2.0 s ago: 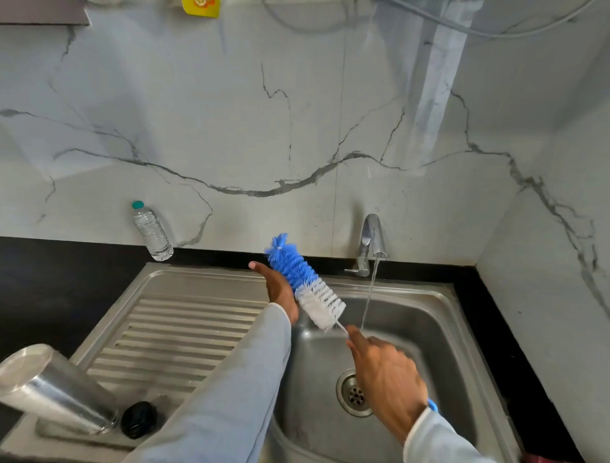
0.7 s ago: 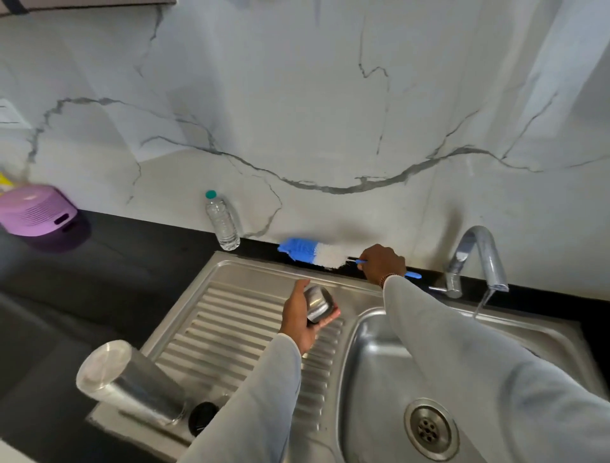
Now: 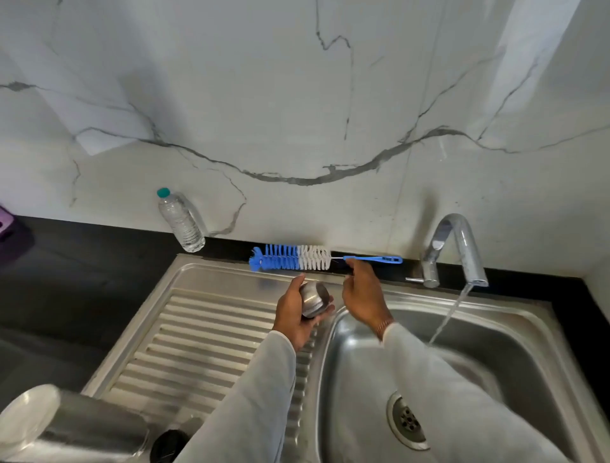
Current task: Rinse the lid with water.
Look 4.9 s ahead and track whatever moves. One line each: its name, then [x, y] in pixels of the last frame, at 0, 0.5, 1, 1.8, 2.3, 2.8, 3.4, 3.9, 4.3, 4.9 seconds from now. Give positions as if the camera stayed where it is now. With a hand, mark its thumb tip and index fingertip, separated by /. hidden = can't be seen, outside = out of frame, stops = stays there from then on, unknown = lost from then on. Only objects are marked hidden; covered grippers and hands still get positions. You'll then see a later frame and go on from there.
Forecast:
steel thermos lid: [315, 298] [414, 335] [442, 321] [453, 320] [443, 324] [441, 319] [437, 319] [443, 324] [449, 332] [455, 363]
left hand: [311, 278]/[319, 290] [389, 313]/[406, 328] [441, 326]/[434, 319] [434, 321]/[441, 326] [432, 313]/[439, 319] [440, 354]/[428, 299] [395, 347]/[397, 326] [395, 344]/[395, 321] [396, 344]/[398, 325] [403, 357]/[407, 339]
right hand: [349, 279]/[348, 260] [401, 351]/[420, 326] [433, 345]/[442, 307] [441, 323]/[456, 310] [439, 347]/[446, 302] [436, 348]/[448, 313] [420, 340]/[441, 310] [423, 337]/[447, 314] [429, 343]/[452, 322] [444, 389]/[453, 343]

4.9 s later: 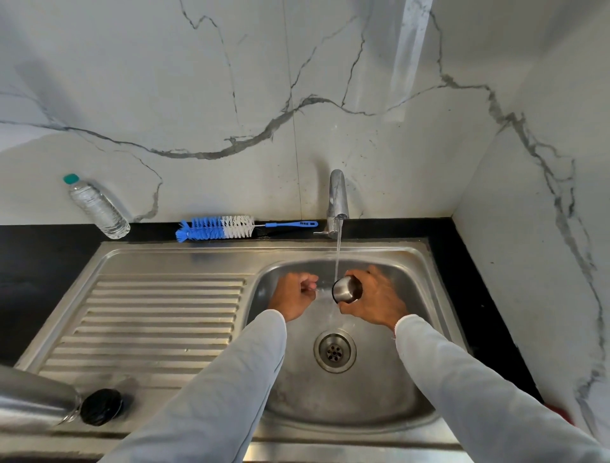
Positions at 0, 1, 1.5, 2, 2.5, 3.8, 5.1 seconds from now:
steel thermos lid: [347, 289] [321, 289] [307, 270] [313, 267] [318, 273] [180, 326] [159, 339]
left hand: [310, 295]/[315, 280] [339, 307]/[321, 283] [322, 284]/[306, 259] [328, 281]/[312, 258] [332, 289]/[320, 269] [174, 370]/[162, 356] [268, 345]/[263, 312]
right hand: [338, 310]/[346, 275] [337, 301]/[333, 288] [320, 239]/[329, 235] [329, 227]/[334, 238] [337, 281]/[332, 247] [180, 347]/[174, 315] [285, 323]/[302, 313]

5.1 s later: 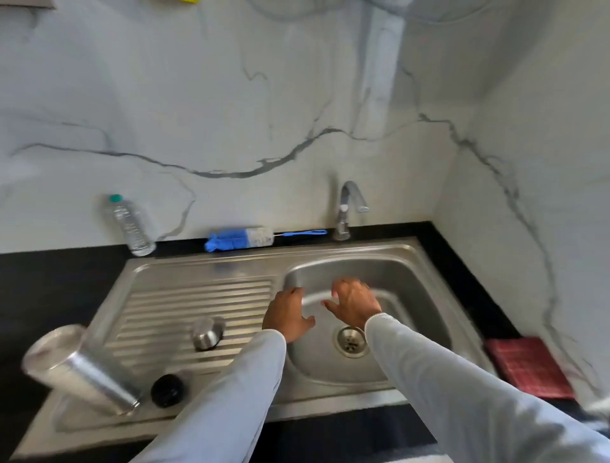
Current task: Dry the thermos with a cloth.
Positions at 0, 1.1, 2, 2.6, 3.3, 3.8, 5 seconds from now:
steel thermos bottle: [83, 372] [83, 372] [83, 372] [83, 372] [91, 365] [126, 318] [359, 271]
red checked cloth: [527, 367] [554, 364] [421, 345] [294, 353] [234, 337] [237, 318] [370, 222]
left hand: [314, 318]/[304, 294] [486, 358]/[475, 322] [358, 351]/[343, 318] [178, 413]/[149, 413] [131, 363]/[82, 374] [152, 318]/[120, 309] [341, 227]/[352, 233]
right hand: [324, 300]/[335, 293] [522, 372]/[533, 351] [403, 321]/[399, 326] [285, 336]/[276, 331] [231, 320]/[232, 316] [239, 295]/[238, 297] [356, 242]/[354, 210]

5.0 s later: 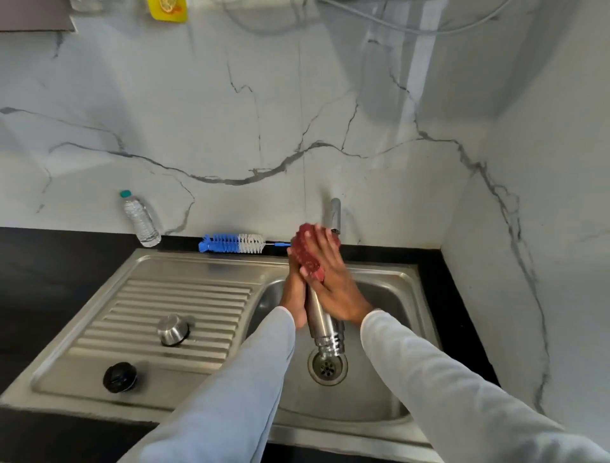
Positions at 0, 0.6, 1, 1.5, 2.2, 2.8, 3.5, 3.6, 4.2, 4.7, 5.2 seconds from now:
steel thermos bottle: [319, 296] [297, 286] [291, 287] [290, 294] [285, 289] [286, 291] [282, 275] [282, 276] [289, 290] stops
red checked cloth: [310, 248] [304, 267] [293, 253] [304, 281] [302, 273] [302, 247] [294, 285] [297, 291] [302, 248] [297, 311] [315, 290]
left hand: [298, 248]/[319, 254] [277, 243]/[311, 256] [269, 244]/[302, 253] [289, 247]/[302, 268] [284, 247]/[302, 259] [293, 247]/[304, 266] [279, 245]/[284, 257] [278, 244]/[283, 257] [283, 245]/[302, 259] [282, 242]/[291, 245] [313, 257]/[309, 260]
right hand: [305, 266]/[312, 232] [297, 280]/[308, 244] [286, 262]/[293, 230] [299, 289]/[304, 264] [291, 281]/[296, 267] [303, 247]/[316, 231] [284, 290]/[309, 266] [285, 297]/[310, 275] [300, 246]/[309, 236] [314, 263]/[292, 275] [321, 245]/[299, 260]

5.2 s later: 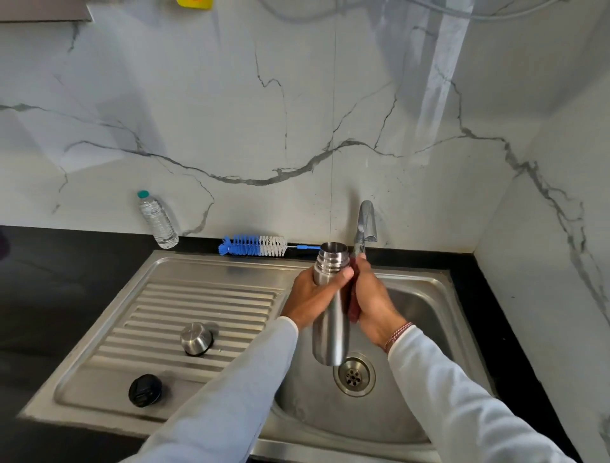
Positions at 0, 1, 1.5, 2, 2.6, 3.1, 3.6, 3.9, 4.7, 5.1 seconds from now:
steel thermos bottle: [331, 305] [325, 307] [318, 293] [309, 269] [332, 289] [329, 283] [314, 276] [326, 279] [321, 271] [332, 311]
red checked cloth: [354, 304] [330, 246] [320, 249] [326, 292] [354, 261] [354, 266] [340, 296] [339, 256] [324, 284] [307, 244]
left hand: [356, 271]/[346, 271] [307, 234]/[339, 259] [302, 224]/[329, 240] [321, 235]/[310, 239] [344, 250]/[344, 230] [340, 232]/[330, 239] [323, 227]/[301, 233] [334, 235]/[323, 240] [334, 236]/[325, 240] [304, 224]/[331, 232]
right hand: [360, 255]/[334, 270] [325, 264]/[339, 228] [316, 270]/[329, 232] [314, 319]/[341, 278] [315, 290]/[319, 254] [310, 308]/[320, 269] [297, 338]/[349, 280] [312, 297]/[337, 249] [318, 303]/[340, 264] [307, 261]/[316, 223]

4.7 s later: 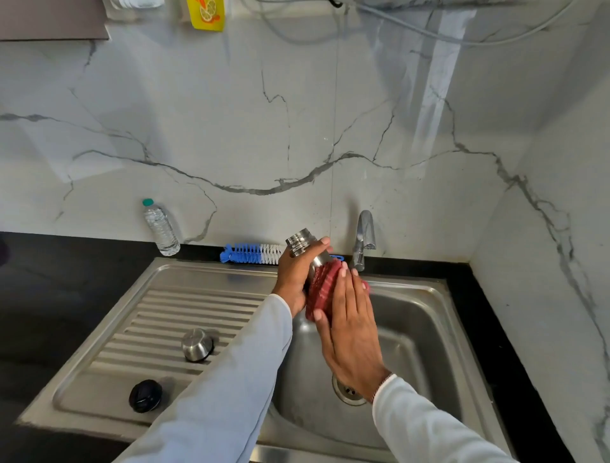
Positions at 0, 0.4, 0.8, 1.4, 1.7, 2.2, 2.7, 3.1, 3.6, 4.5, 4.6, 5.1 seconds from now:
steel thermos bottle: [322, 277] [333, 315] [330, 317] [322, 287] [331, 286] [334, 294] [343, 297] [328, 276] [324, 285] [321, 284] [320, 282] [325, 274]
red checked cloth: [325, 288] [310, 250] [331, 272] [338, 304] [330, 282] [353, 284] [335, 256] [367, 304] [323, 257] [343, 297] [351, 318] [348, 338]
left hand: [335, 243]/[326, 247] [306, 231]/[332, 239] [341, 239]/[351, 254] [330, 236]/[323, 237] [341, 233]/[333, 240] [319, 258]/[345, 275] [322, 263]/[355, 269] [289, 261]/[343, 276] [321, 267]/[338, 270] [324, 267]/[334, 274] [322, 260]/[330, 270] [332, 277]/[323, 262]
right hand: [319, 307]/[341, 269] [309, 266]/[318, 230] [330, 288]/[349, 253] [325, 318]/[355, 271] [302, 304]/[347, 238] [324, 286]/[348, 251] [343, 233]/[379, 208] [309, 322]/[305, 283] [328, 230]/[346, 213] [348, 277]/[325, 286] [352, 284]/[325, 288] [352, 308]/[323, 323]

